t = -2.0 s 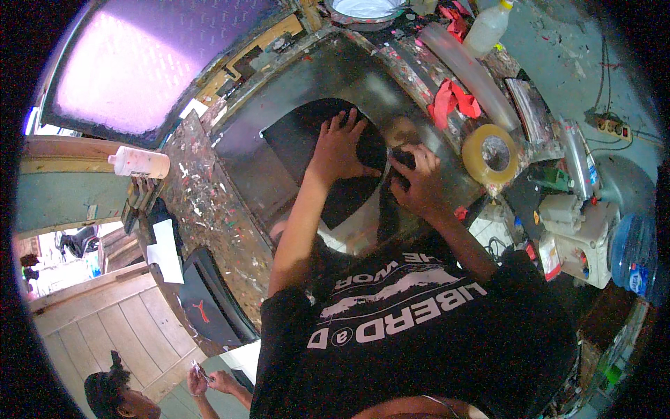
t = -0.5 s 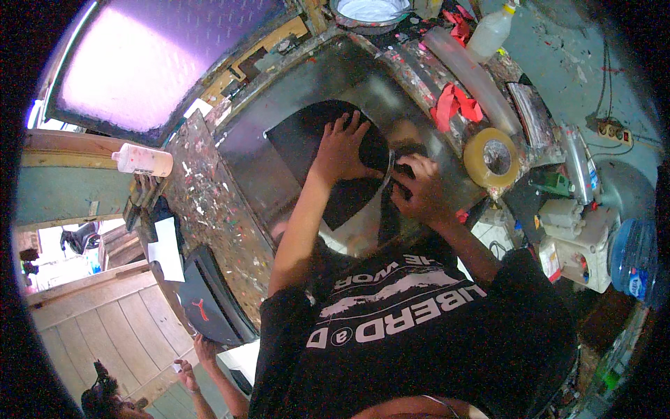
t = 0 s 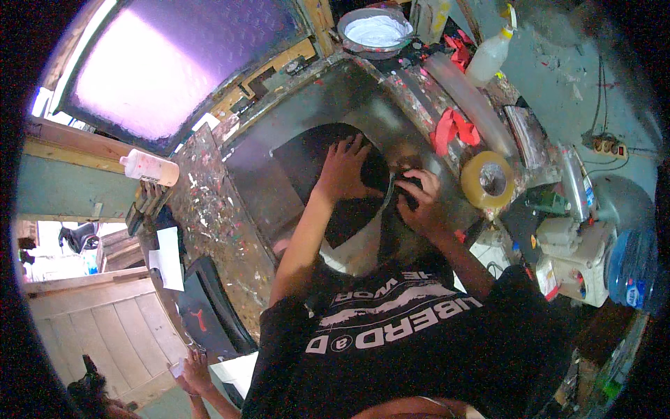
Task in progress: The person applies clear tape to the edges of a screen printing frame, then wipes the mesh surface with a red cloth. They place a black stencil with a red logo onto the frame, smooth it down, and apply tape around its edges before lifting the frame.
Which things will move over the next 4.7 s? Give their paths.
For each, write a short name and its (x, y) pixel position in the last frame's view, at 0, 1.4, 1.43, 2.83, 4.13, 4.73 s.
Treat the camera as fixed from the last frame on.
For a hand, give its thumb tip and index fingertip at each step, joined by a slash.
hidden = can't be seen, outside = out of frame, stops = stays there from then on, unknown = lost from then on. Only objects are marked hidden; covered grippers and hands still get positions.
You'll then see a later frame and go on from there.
left hand: (378, 194)/(367, 144) (302, 173)/(279, 153) (301, 173)/(278, 153) (344, 155)/(328, 135) stops
right hand: (403, 198)/(399, 183) (385, 45)/(387, 34) (383, 46)/(385, 36) (337, 105)/(332, 102) (326, 125)/(322, 122) (330, 125)/(323, 122)

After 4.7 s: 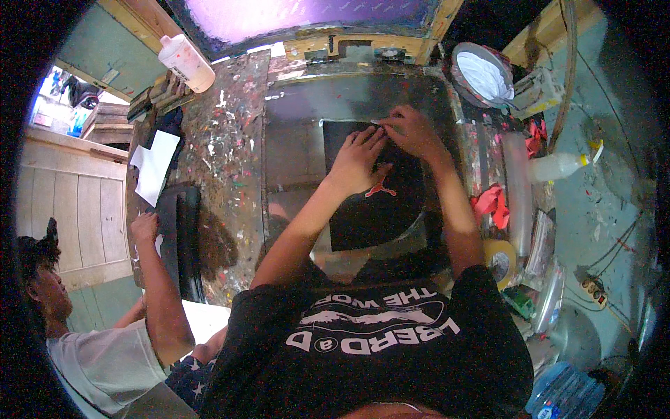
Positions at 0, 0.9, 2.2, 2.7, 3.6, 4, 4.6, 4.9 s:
purple mesh screen printing frame: (309, 13) (309, 13) (309, 13) hidden hidden (363, 168) (317, 182) (323, 180)
left hand: (387, 165)/(384, 137) (386, 166)/(382, 138) (384, 127)/(381, 106) unknown
right hand: (388, 129)/(383, 121) (379, 126)/(368, 119) (469, 162)/(471, 149) (470, 172)/(474, 158) (460, 195)/(466, 186) (525, 235)/(518, 244) (539, 238)/(550, 238) (546, 234)/(556, 235)

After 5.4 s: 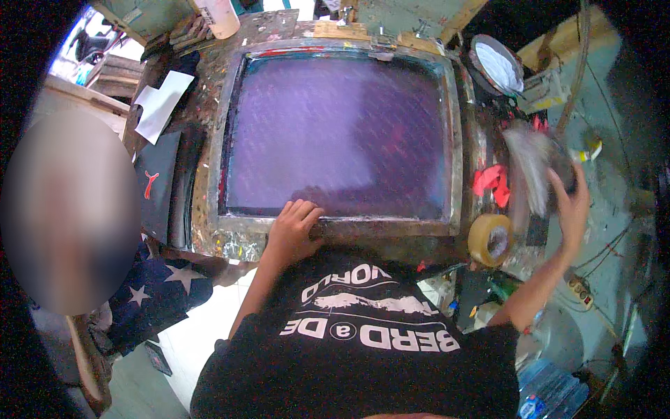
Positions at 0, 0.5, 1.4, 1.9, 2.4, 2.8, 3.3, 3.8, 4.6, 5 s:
small gray squeegee: (536, 168) (382, 114) (529, 231) (523, 229) hidden hidden hidden hidden hidden hidden
left hand: (320, 238)/(319, 213) (338, 231)/(327, 184) (317, 244)/(317, 192) (337, 244)/(327, 199) (197, 364)/(196, 356) (131, 332)/(136, 323) (123, 323)/(126, 325) (90, 151)/(94, 154) (114, 49)/(116, 51) (96, 28)/(98, 29)
right hand: (546, 174)/(558, 159) (384, 114)/(385, 93) (536, 228)/(539, 235) (534, 185)/(542, 188) (237, 292)/(241, 284) (243, 313)/(250, 308) (157, 296)/(164, 298) (120, 213)/(124, 220) (152, 15)/(155, 16) (135, 3)/(138, 2)

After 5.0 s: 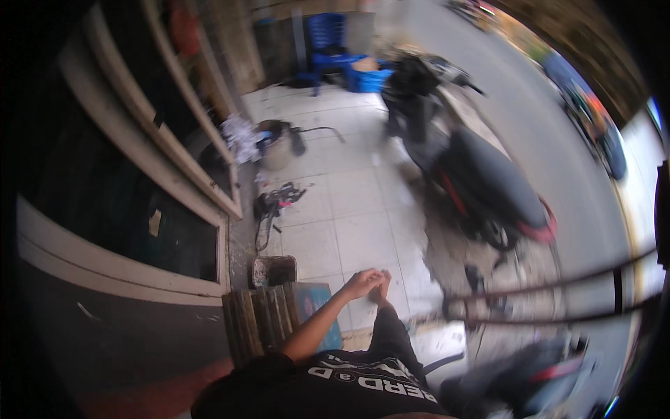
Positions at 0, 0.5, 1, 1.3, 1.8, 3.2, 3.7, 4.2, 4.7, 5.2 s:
large squeegee with red blade: hidden hidden hidden hidden hidden (292, 298) outside outside outside hidden
left hand: (378, 281)/(378, 281) (271, 280)/(275, 281) (222, 127)/(219, 125) (203, 113)/(199, 114) (196, 124)/(192, 125) (336, 293)/(322, 304) outside outside outside outside
right hand: (418, 359)/(418, 365) (360, 132)/(363, 139) (198, 54)/(205, 35) (201, 56)/(210, 37) (195, 57)/(204, 37) (270, 308)/(275, 316) outside outside outside unknown

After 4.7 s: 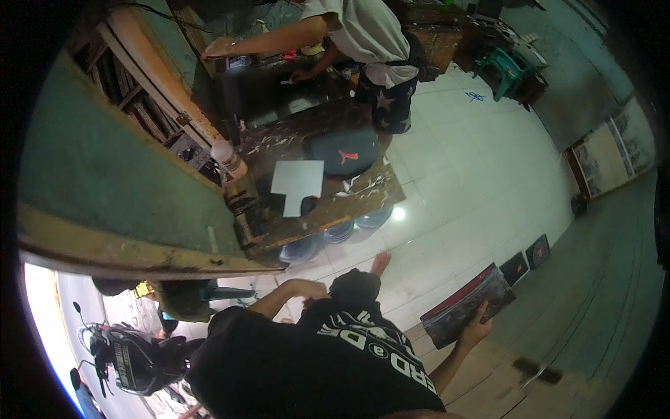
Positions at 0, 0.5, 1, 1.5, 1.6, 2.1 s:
large squeegee with red blade: (468, 306) (526, 194) (510, 91) (476, 56) (465, 48) (425, 23)
left hand: (330, 300)/(321, 306) (418, 223)/(415, 224) (471, 160)/(468, 157) (461, 86)/(456, 86) (464, 78)/(456, 78) (464, 30)/(447, 33)
right hand: (485, 302)/(482, 303) (537, 182)/(535, 188) (513, 82)/(511, 89) (475, 47)/(475, 55) (464, 39)/(463, 46) (420, 13)/(418, 20)

